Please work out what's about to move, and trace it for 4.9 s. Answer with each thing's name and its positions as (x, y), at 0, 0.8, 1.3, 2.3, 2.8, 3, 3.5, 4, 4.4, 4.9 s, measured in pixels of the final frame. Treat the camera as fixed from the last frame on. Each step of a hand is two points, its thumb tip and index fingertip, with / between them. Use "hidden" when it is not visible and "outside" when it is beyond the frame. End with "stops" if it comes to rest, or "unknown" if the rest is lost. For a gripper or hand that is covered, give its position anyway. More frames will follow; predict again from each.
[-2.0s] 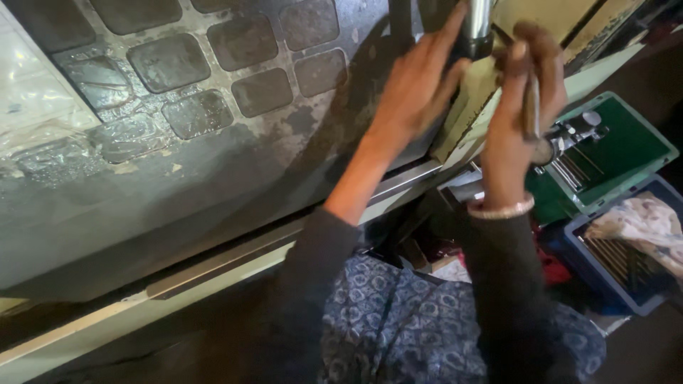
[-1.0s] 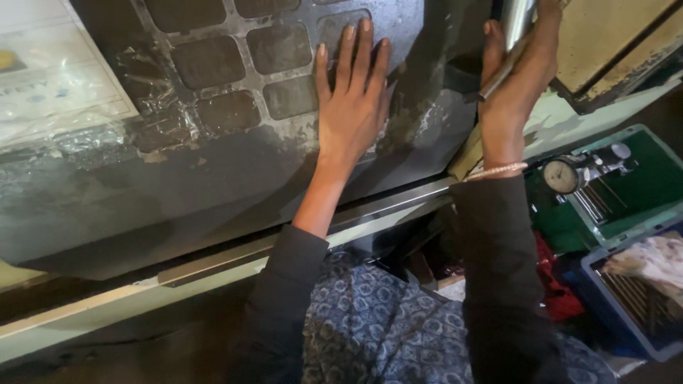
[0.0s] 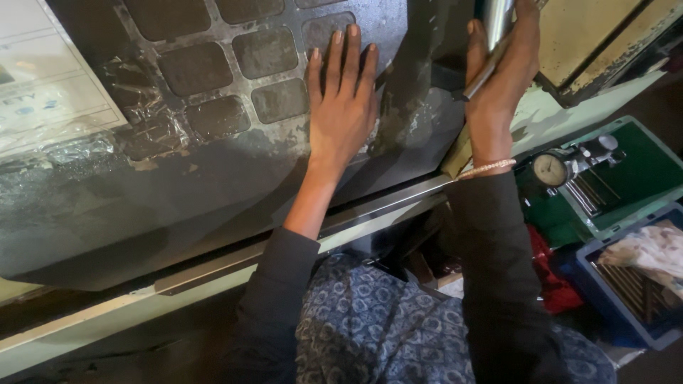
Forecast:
right hand: (476, 30)/outside (475, 27)/outside (476, 29)/outside (476, 27)/outside (476, 29)/outside (480, 29)/(511, 3) (496, 22)/(507, 0) stops

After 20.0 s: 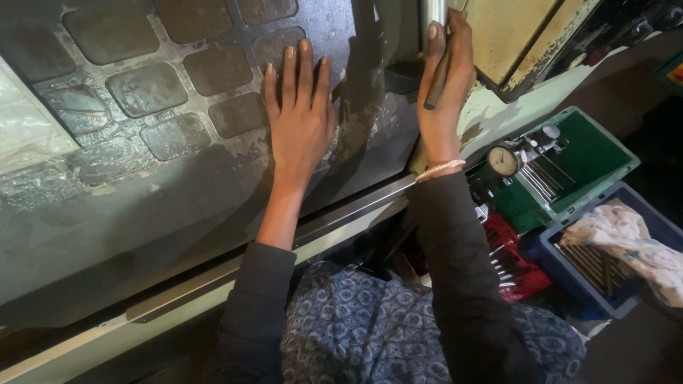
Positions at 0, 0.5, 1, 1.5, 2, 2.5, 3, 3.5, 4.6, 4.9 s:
gray sliding machine door with grid window and steel handle: (213, 139) (213, 139) (213, 139) (213, 139) (213, 139) (213, 139) (213, 139) (213, 139) (59, 166) outside
dark brown metal rod: (446, 61) (445, 63) (445, 61) (440, 63) (440, 64) (438, 65) (439, 64) (438, 62) (334, 163) (302, 166)
left hand: (326, 98)/(323, 59) (327, 98)/(323, 59) (328, 100)/(322, 61) (325, 100)/(320, 61) (326, 103)/(318, 63) (325, 102)/(318, 62) (324, 101)/(319, 63) (325, 102)/(319, 64) (252, 70)/(236, 61) (110, 108)/(111, 110)
right hand: (435, 33)/(443, 13) (436, 31)/(443, 13) (436, 32)/(442, 14) (432, 32)/(441, 10) (431, 33)/(440, 12) (431, 32)/(439, 11) (429, 34)/(440, 11) (430, 31)/(436, 16) (320, 135)/(321, 134) (279, 141)/(284, 152)

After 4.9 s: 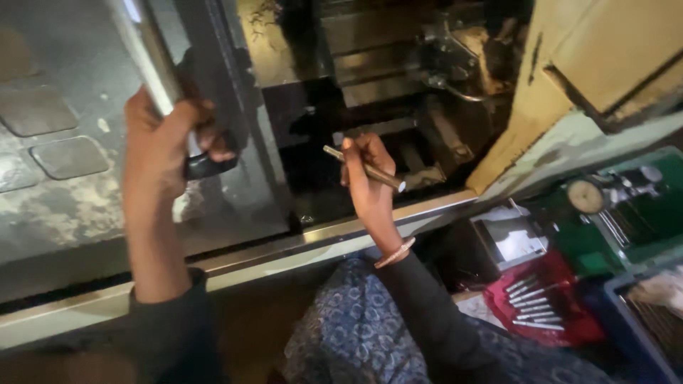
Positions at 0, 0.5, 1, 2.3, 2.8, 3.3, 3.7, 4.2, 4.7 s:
gray sliding machine door with grid window and steel handle: (91, 160) outside outside outside outside outside outside outside outside
dark brown metal rod: (365, 169) (291, 143) (227, 116) (199, 68) (165, 69) (159, 75) (159, 73) (167, 80) (184, 66)
shiny machined steel rod: hidden (191, 67) (191, 67) (192, 98) (180, 71) (190, 89) (192, 88) (204, 95) (204, 161)
left hand: (201, 99)/(202, 99) outside outside outside outside outside outside outside outside
right hand: (346, 141)/(349, 152) (263, 125)/(277, 147) (205, 76)/(200, 87) (190, 48)/(188, 66) (180, 67)/(194, 62) (176, 71)/(180, 66) (177, 71)/(184, 65) (187, 75)/(191, 69) (197, 133)/(195, 133)

